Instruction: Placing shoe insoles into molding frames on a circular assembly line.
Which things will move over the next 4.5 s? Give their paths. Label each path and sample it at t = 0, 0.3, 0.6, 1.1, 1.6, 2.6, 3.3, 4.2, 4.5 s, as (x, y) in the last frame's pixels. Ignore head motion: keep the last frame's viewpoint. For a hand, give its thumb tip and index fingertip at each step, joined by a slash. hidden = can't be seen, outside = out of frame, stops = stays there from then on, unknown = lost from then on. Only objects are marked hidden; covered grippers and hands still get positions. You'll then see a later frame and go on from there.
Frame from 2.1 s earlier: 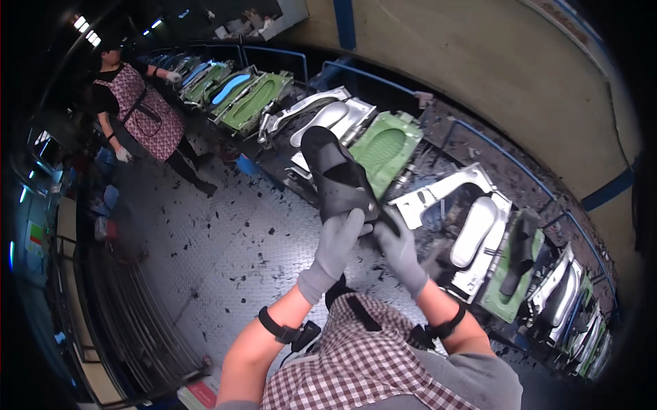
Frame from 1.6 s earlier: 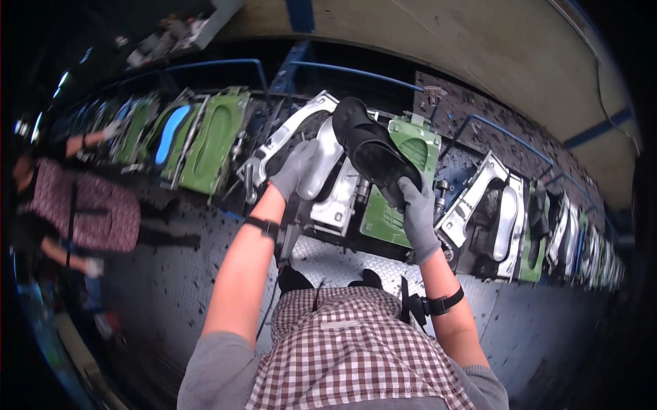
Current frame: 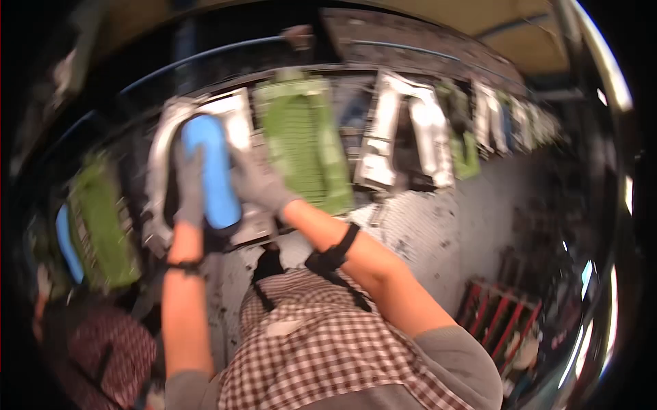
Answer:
black sandal upper with blue insole: (210, 172) (216, 176) (227, 175) stops
black sandal upper with blue insole: (458, 121) (458, 121) (454, 123) (460, 111) (409, 164) (433, 150) (438, 146) stops
black sandal upper with blue insole: hidden (516, 138) (516, 138) (516, 138) (516, 138) (516, 138) (529, 138) (501, 147) (504, 144)
silver metal shoe last: (426, 131) (423, 141) (435, 150) (426, 173) hidden hidden hidden hidden hidden
left hand: (217, 141)/(207, 133) (227, 195)/(205, 181) (418, 167)/(403, 147) (426, 171)/(414, 161) (416, 209)/(404, 202) (415, 152)/(396, 143) (489, 121)/(474, 118) (495, 134)/(480, 130) (504, 132)/(489, 118)
right hand: (252, 170)/(250, 140) (429, 161)/(437, 153) (468, 148)/(475, 141) (463, 131)/(463, 124) (416, 195)/(413, 189) (431, 155)/(427, 136) (523, 151)/(523, 151) (501, 148)/(499, 139) (499, 148)/(496, 140)

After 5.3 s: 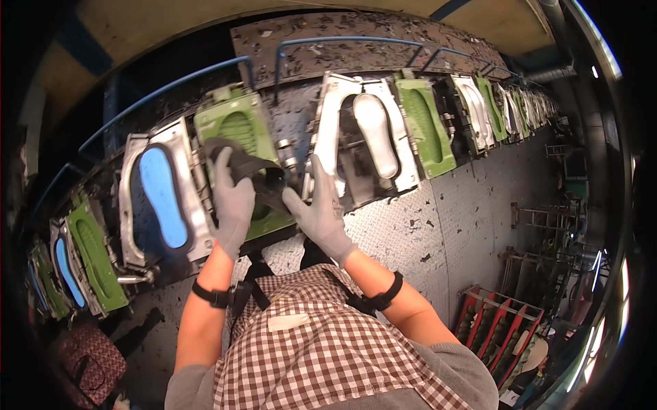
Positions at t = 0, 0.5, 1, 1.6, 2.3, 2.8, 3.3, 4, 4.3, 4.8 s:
black sandal upper with blue insole: (249, 174) (411, 114) (415, 114) (400, 148) (493, 123) (532, 150) stops
silver metal shoe last: (376, 135) (364, 141) (373, 175) hidden hidden hidden hidden hidden hidden hidden
left hand: (246, 181)/(232, 147) (371, 128)/(363, 126) (387, 193)/(378, 189) (369, 137)/(349, 124) (368, 163)/(349, 159) (396, 221)/(381, 221) (489, 163)/(487, 161) (553, 233)/(551, 230) (557, 242)/(555, 240) (552, 258)/(552, 256)
right hand: (293, 190)/(317, 158) (426, 132)/(422, 124) (372, 162)/(363, 153) (376, 161)/(378, 143) (418, 161)/(409, 146) (505, 217)/(502, 211) (523, 224)/(520, 224) (533, 259)/(530, 261) (549, 255)/(546, 260) (549, 273)/(549, 279)

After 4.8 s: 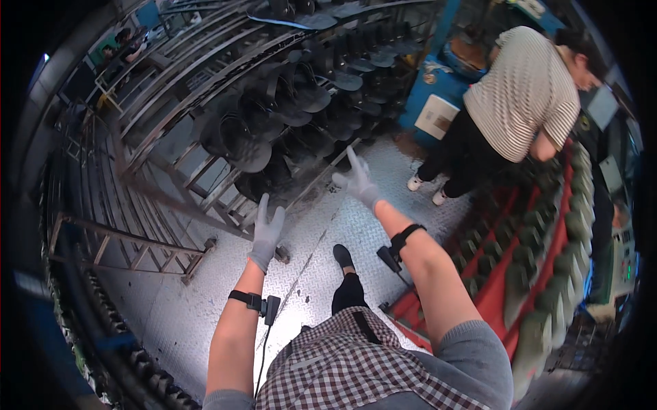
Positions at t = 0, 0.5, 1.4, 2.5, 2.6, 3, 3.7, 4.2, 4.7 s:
black sandal upper with blue insole: hidden hidden (240, 386) hidden hidden outside hidden hidden hidden
black sandal upper with blue insole: hidden hidden (226, 345) outside outside hidden hidden hidden hidden
left hand: (281, 213)/(267, 199) (289, 164)/(288, 162) (226, 394)/(224, 392) unknown
right hand: (334, 177)/(350, 147) (304, 137)/(301, 122) (226, 344)/(219, 345) unknown

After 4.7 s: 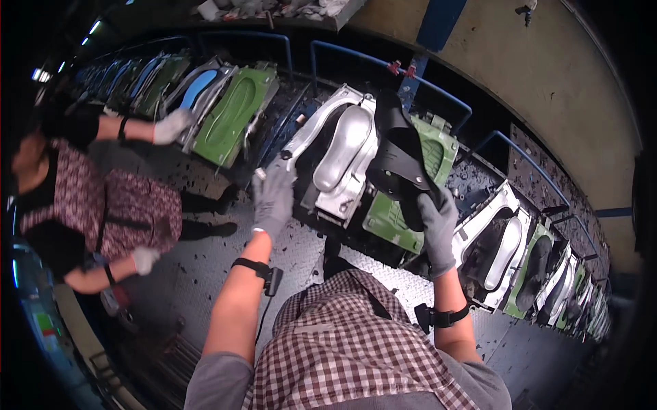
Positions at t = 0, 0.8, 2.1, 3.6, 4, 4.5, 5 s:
black sandal upper with blue insole: (398, 159) (369, 85) (342, 141) (344, 131) stops
black sandal upper with blue insole: (534, 272) (534, 272) (534, 272) (482, 247) (486, 259) (490, 252) (482, 234)
hinged silver mold frame: (306, 133) (299, 110) (299, 110) (299, 110) hidden hidden hidden
left hand: (284, 187)/(288, 168) (332, 131)/(344, 138) (338, 135)/(334, 125) (458, 293)/(456, 282) (506, 244)/(498, 225) (501, 235)/(501, 214) (489, 242)/(478, 225)
right hand: (420, 196)/(423, 180) (370, 130)/(377, 118) (364, 169)/(375, 151) (477, 293)/(474, 282) (495, 267)/(499, 255) (492, 260)/(495, 258) (543, 269)/(546, 263)

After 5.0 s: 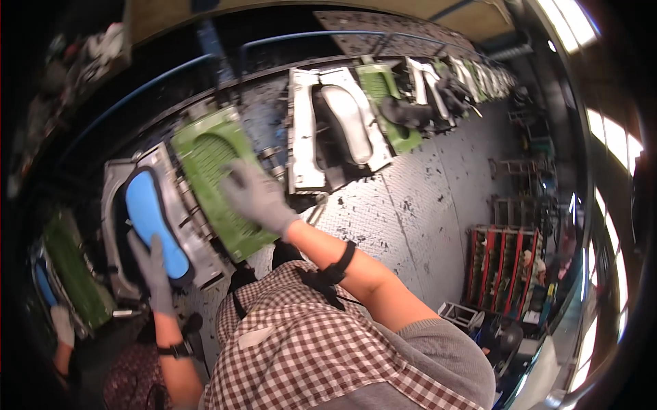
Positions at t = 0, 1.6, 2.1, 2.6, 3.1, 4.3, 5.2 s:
black sandal upper with blue insole: (156, 223) (162, 205) (162, 205) (162, 205) (162, 205) (162, 205) hidden
black sandal upper with blue insole: (406, 113) (345, 134) (351, 143) (339, 129) (387, 100) stops
black sandal upper with blue insole: (450, 102) (450, 102) (450, 102) (450, 102) (436, 105) (437, 112) (438, 96)
left hand: (152, 234)/(141, 227) (328, 166)/(331, 160) (348, 124)/(327, 112) (341, 122)/(314, 121) (440, 106)/(424, 98) (435, 114)/(427, 113) (442, 109)/(431, 100)
right hand: (236, 179)/(240, 164) (353, 179)/(352, 173) (356, 145)/(356, 136) (375, 120)/(368, 109) (460, 128)/(460, 128) (444, 110)/(441, 97) (460, 102)/(459, 91)

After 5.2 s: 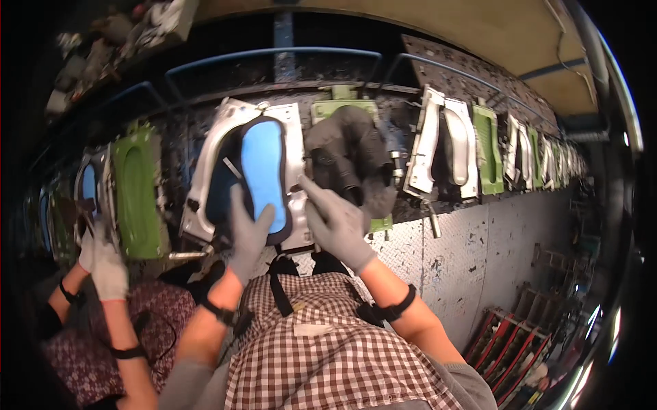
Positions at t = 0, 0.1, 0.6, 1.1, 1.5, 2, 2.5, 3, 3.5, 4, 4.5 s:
black sandal upper with blue insole: (334, 164) (334, 164) (445, 170) (492, 162) (473, 116) (459, 176) (461, 158) (466, 153) stops
black sandal upper with blue insole: (368, 154) (373, 159) (488, 154) (495, 155) (495, 155) (495, 155) (495, 155) (495, 155) (528, 157) (524, 140) (509, 171)
silver metal shoe last: (457, 146) (457, 146) (457, 146) (450, 156) (444, 177) hidden hidden hidden hidden hidden hidden
silver metal shoe last: hidden hidden (529, 164) (529, 164) (529, 164) (529, 164) (529, 164) (529, 164) (529, 164) (520, 176) hidden
left hand: (278, 202)/(254, 180) (316, 218)/(287, 178) (431, 180)/(421, 148) (444, 138)/(445, 140) (434, 148)/(429, 151) (444, 165)/(442, 165) (465, 141)/(445, 121) (491, 171)/(483, 145) (528, 174)/(518, 155) (522, 172)/(516, 167) (521, 192)/(515, 185)
right hand: (325, 197)/(323, 170) (390, 178)/(409, 154) (504, 175)/(513, 165) (494, 180)/(489, 169) (465, 147)/(463, 136) (465, 182)/(465, 169) (462, 162)/(466, 143) (506, 172)/(508, 156) (540, 179)/(537, 173) (529, 165)/(527, 157) (526, 197)/(521, 188)

